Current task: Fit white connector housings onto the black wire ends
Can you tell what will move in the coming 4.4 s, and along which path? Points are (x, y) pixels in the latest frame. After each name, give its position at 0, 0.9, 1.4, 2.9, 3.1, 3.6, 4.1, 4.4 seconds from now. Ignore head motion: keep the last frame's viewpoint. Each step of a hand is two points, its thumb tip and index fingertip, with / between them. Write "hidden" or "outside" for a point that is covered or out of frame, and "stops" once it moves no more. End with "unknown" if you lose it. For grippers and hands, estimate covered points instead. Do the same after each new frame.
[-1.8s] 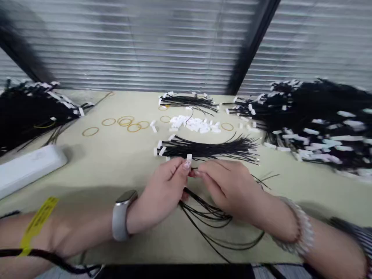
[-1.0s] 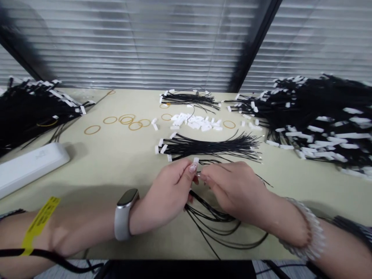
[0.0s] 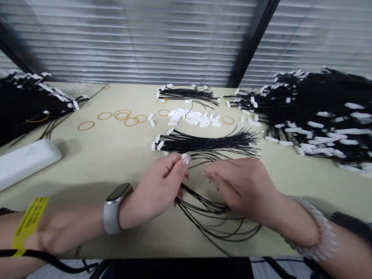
black wire harness with white connectors: (207, 207) (211, 212) (214, 209) (225, 220) (224, 219) (221, 215) (221, 212) (232, 208)
left hand: (192, 158)/(186, 177) (199, 164)/(193, 182) (201, 170)/(195, 188) (196, 178)/(196, 173) (194, 186)/(194, 179) (194, 188)/(192, 182) (197, 179)/(195, 174) (197, 207)/(185, 196)
right hand: (215, 173)/(211, 183) (213, 180)/(207, 189) (213, 177)/(207, 190) (202, 180)/(202, 185) (201, 183)/(199, 188) (201, 185)/(199, 190) (200, 178)/(195, 179) (210, 160)/(206, 155)

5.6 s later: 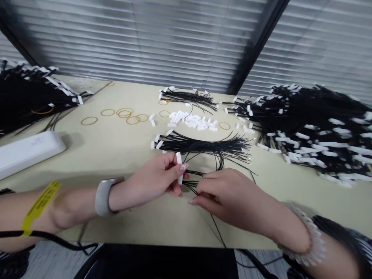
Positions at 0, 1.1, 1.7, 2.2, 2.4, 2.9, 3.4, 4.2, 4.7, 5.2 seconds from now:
black wire harness with white connectors: (203, 174) (207, 186) (202, 187) (200, 187) (210, 177) (203, 153) (190, 137) (187, 98) (196, 152) (199, 171)
left hand: (190, 165)/(182, 174) (187, 163)/(187, 173) (187, 163)/(185, 175) (189, 165)/(188, 176) (183, 157)/(183, 166) (174, 147)/(176, 153) (169, 144)/(170, 150) (157, 107)/(158, 120) (174, 139)/(176, 151) (181, 151)/(181, 164)
right hand: (196, 200)/(210, 203) (207, 164)/(206, 172) (202, 165)/(207, 179) (195, 166)/(198, 177) (216, 146)/(214, 149) (216, 172)/(225, 182) (228, 248)/(217, 251) outside/(319, 71) (202, 143)/(195, 145) (205, 148)/(197, 146)

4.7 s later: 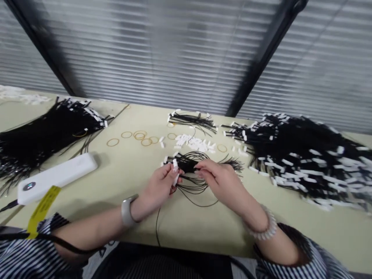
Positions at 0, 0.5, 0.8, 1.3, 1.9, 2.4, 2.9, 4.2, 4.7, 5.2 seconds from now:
black wire harness with white connectors: (195, 178) (196, 192) (196, 194) (195, 195) (194, 197) (193, 195) (192, 195) (191, 167) (184, 157) (190, 179)
left hand: (180, 167)/(181, 175) (184, 174)/(184, 184) (188, 176)/(186, 187) (187, 177)/(186, 188) (188, 178)/(188, 190) (187, 176)/(186, 188) (187, 178)/(185, 190) (178, 165)/(179, 169) (170, 158)/(174, 163) (178, 167)/(179, 177)
right hand: (199, 172)/(194, 173) (202, 175)/(196, 173) (196, 179)/(197, 181) (195, 179)/(196, 181) (198, 179)/(195, 181) (198, 179)/(196, 182) (196, 179)/(194, 183) (168, 212)/(157, 205) (181, 201)/(176, 207) (195, 172)/(193, 175)

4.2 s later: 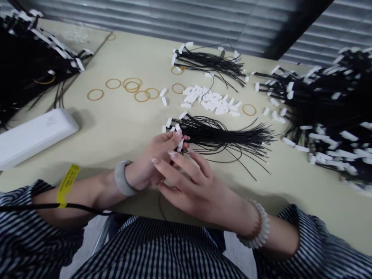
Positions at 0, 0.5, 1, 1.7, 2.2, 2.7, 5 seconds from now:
black wire harness with white connectors: (205, 138) (196, 123) (203, 157) (204, 162) (203, 170) (246, 163) hidden
left hand: (186, 134)/(187, 140) (174, 124)/(180, 131) (185, 137)/(186, 150) (189, 144)/(186, 159) (191, 149)/(187, 164) (188, 188)/(203, 180) (204, 177)/(196, 179)
right hand: (171, 195)/(156, 187) (189, 193)/(182, 201) (213, 149)/(209, 153) (208, 150)/(219, 166) (206, 153)/(208, 165) (317, 118)/(292, 120) unknown

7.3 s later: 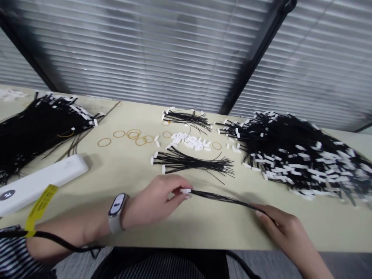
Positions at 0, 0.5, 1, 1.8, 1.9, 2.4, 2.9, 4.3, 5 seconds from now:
black wire harness with white connectors: (227, 200) (216, 198) (206, 196) (222, 193) (224, 193) (208, 195) (197, 195) (201, 187) (198, 187)
small white connector housing: hidden hidden (187, 142) (180, 186) (179, 186) (179, 185) (176, 189) (172, 173) (173, 174)
left hand: (186, 196)/(191, 193) (183, 193)/(181, 195) (180, 196)/(179, 195) (182, 192)/(178, 192) (181, 191)/(178, 192) (180, 190)/(176, 195) (178, 191)/(177, 194) (175, 179)/(173, 185) (174, 180)/(174, 186)
right hand: (258, 213)/(250, 206) (201, 146)/(202, 148) (185, 140)/(185, 139) (177, 181)/(186, 185) (177, 180)/(185, 185) (184, 182)/(188, 189) (185, 186)/(194, 196) (202, 165)/(196, 168) (190, 169)/(186, 171)

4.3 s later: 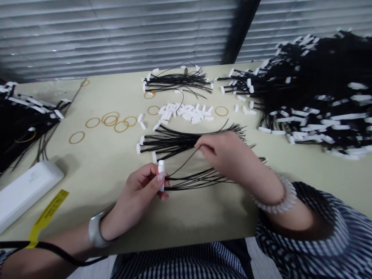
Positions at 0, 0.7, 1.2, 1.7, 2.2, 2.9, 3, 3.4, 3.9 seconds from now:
black wire harness with white connectors: (203, 177) (197, 183) (194, 185) (192, 190) (187, 181) (187, 182) (187, 184) (188, 187) (189, 194)
small white connector housing: (161, 167) (161, 168) (165, 168) (168, 174) (159, 164) (159, 166) (160, 167) (163, 169) (165, 170)
left hand: (166, 174)/(165, 181) (164, 176)/(166, 183) (170, 175)/(167, 185) (173, 181)/(168, 195) (165, 172)/(164, 178) (166, 172)/(166, 178) (168, 174)/(166, 181) (170, 177)/(166, 185) (171, 178)/(167, 186)
right hand: (202, 147)/(194, 151) (183, 158)/(178, 162) (181, 164)/(179, 169) (185, 169)/(182, 180) (189, 173)/(196, 179) (183, 175)/(192, 180) (180, 178)/(190, 184) (177, 176)/(190, 187) (180, 179)/(192, 191)

